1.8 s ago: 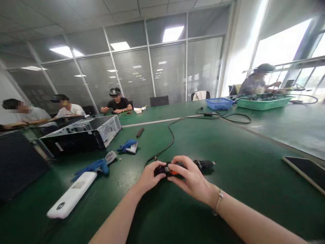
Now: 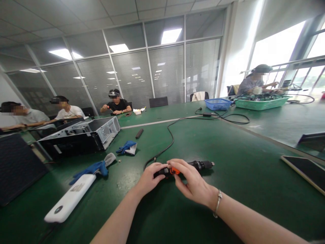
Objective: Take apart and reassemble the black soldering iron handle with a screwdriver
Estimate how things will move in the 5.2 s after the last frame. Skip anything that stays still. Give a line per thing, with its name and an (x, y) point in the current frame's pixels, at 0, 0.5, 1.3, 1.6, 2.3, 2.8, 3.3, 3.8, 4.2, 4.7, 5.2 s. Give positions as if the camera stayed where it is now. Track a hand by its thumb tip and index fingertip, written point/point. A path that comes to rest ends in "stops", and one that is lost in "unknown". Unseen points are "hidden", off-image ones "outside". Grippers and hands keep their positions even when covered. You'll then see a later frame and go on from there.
orange and black screwdriver: (175, 171) (177, 170) (186, 161) (180, 159) (178, 160) (177, 164) (178, 163) (179, 172) (171, 171) (163, 170) (161, 180)
black corded soldering iron body: (185, 168) (185, 168) (186, 174) (189, 173) stops
left hand: (165, 176)/(169, 168) (165, 177)/(167, 164) (169, 182)/(174, 169) (170, 183)/(176, 171) (170, 184)/(175, 171) (170, 184)/(175, 172) (168, 185)/(172, 166) (169, 185)/(173, 171) (166, 181)/(171, 172) (168, 183)/(169, 179) (166, 182)/(172, 173)
right hand: (176, 176)/(169, 163) (176, 174)/(170, 162) (186, 168)/(188, 154) (181, 166)/(178, 150) (180, 168)/(175, 152) (177, 169)/(173, 157) (180, 169)/(174, 155) (179, 177)/(181, 168) (164, 180)/(152, 173) (165, 177)/(156, 165) (162, 183)/(151, 174)

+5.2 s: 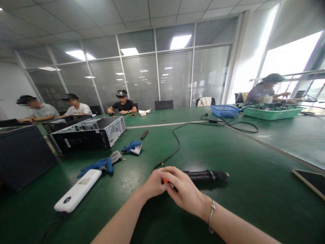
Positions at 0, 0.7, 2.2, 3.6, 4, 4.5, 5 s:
orange and black screwdriver: (166, 181) hidden (182, 207) (190, 207) stops
black corded soldering iron body: (194, 177) (194, 176) (194, 177) (244, 148) (250, 151) stops
black handle casing half: hidden hidden (188, 175) (241, 145) (246, 147) (246, 146) (229, 150)
left hand: (170, 184)/(177, 176) (170, 183)/(175, 176) (172, 187)/(177, 171) (167, 175)/(170, 169) (167, 176)/(170, 172) stops
right hand: (168, 183)/(157, 173) (170, 183)/(158, 173) (187, 214)/(171, 205) (248, 151)/(252, 156) (252, 154)/(258, 156) (253, 151)/(258, 150) (236, 157)/(239, 157)

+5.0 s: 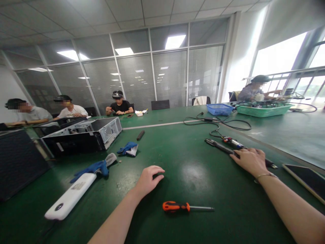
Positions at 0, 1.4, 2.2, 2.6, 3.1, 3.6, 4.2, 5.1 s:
black corded soldering iron body: (244, 149) hidden (186, 164) (187, 167) (187, 169) (185, 168) (185, 169) (184, 173)
black handle casing half: (223, 148) (182, 180) (183, 181) (183, 181) (182, 166) (180, 164) (180, 165) (180, 170)
left hand: (163, 176)/(166, 174) (168, 191)/(169, 177) (168, 191)/(170, 177) (169, 190)/(172, 176) (168, 173)/(171, 163) (163, 171)/(167, 161) (164, 172)/(167, 162) (166, 186)/(167, 163)

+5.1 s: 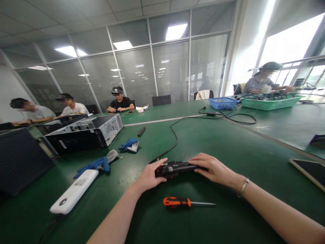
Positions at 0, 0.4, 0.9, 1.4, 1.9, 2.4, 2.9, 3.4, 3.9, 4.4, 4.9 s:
orange and black screwdriver: (187, 203) (187, 203) (187, 203) (187, 203) (187, 203) (187, 203) (187, 203) (187, 203) (190, 163) (182, 169) (179, 169)
left hand: (166, 182)/(168, 160) (168, 179)/(169, 163) (166, 181)/(169, 160) (166, 178)/(167, 157) (166, 178)/(167, 156) (168, 180)/(170, 161) (169, 181)/(169, 169) stops
right hand: (196, 170)/(187, 163) (195, 169)/(186, 162) (196, 166)/(188, 161) (196, 167)/(189, 161) (195, 167)/(188, 161) (195, 167)/(188, 161) (195, 173)/(188, 165) (182, 190)/(178, 178) (190, 163)/(190, 146) (185, 172)/(183, 163) (181, 174)/(175, 163)

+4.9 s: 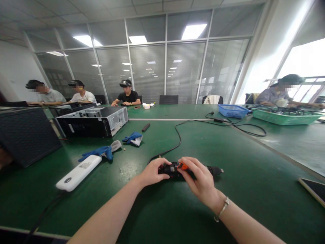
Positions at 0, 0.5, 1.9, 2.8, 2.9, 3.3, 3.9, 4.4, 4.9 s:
orange and black screwdriver: (182, 167) (181, 167) (188, 161) (185, 157) (184, 158) (185, 159) (182, 159) stops
left hand: (169, 178)/(171, 166) (169, 178)/(171, 166) (173, 175)/(177, 163) (176, 181)/(179, 168) stops
right hand: (183, 171)/(180, 160) (183, 173)/(180, 159) (186, 166)/(192, 151) (185, 164)/(186, 147) (184, 165)/(185, 148) (183, 164)/(186, 150) (184, 166)/(182, 151) stops

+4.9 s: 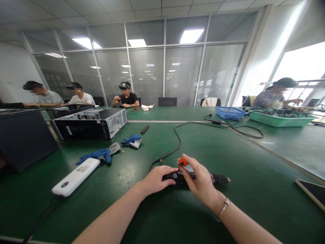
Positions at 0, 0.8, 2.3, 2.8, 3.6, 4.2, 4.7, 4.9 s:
orange and black screwdriver: (182, 163) (185, 166) (164, 169) (167, 169) (168, 170) (166, 184) (182, 204) (185, 204)
left hand: (176, 185)/(179, 172) (167, 183)/(170, 172) (171, 179)/(172, 178) (169, 179)/(173, 178) (170, 180)/(174, 178) (173, 182)/(176, 174) (174, 183)/(176, 170) (174, 183)/(176, 169)
right hand: (184, 170)/(182, 156) (186, 171)/(187, 159) (170, 175)/(160, 163) (169, 174)/(163, 160) (168, 175)/(162, 162) (171, 191)/(163, 178) (183, 205)/(172, 185) (203, 185)/(195, 174)

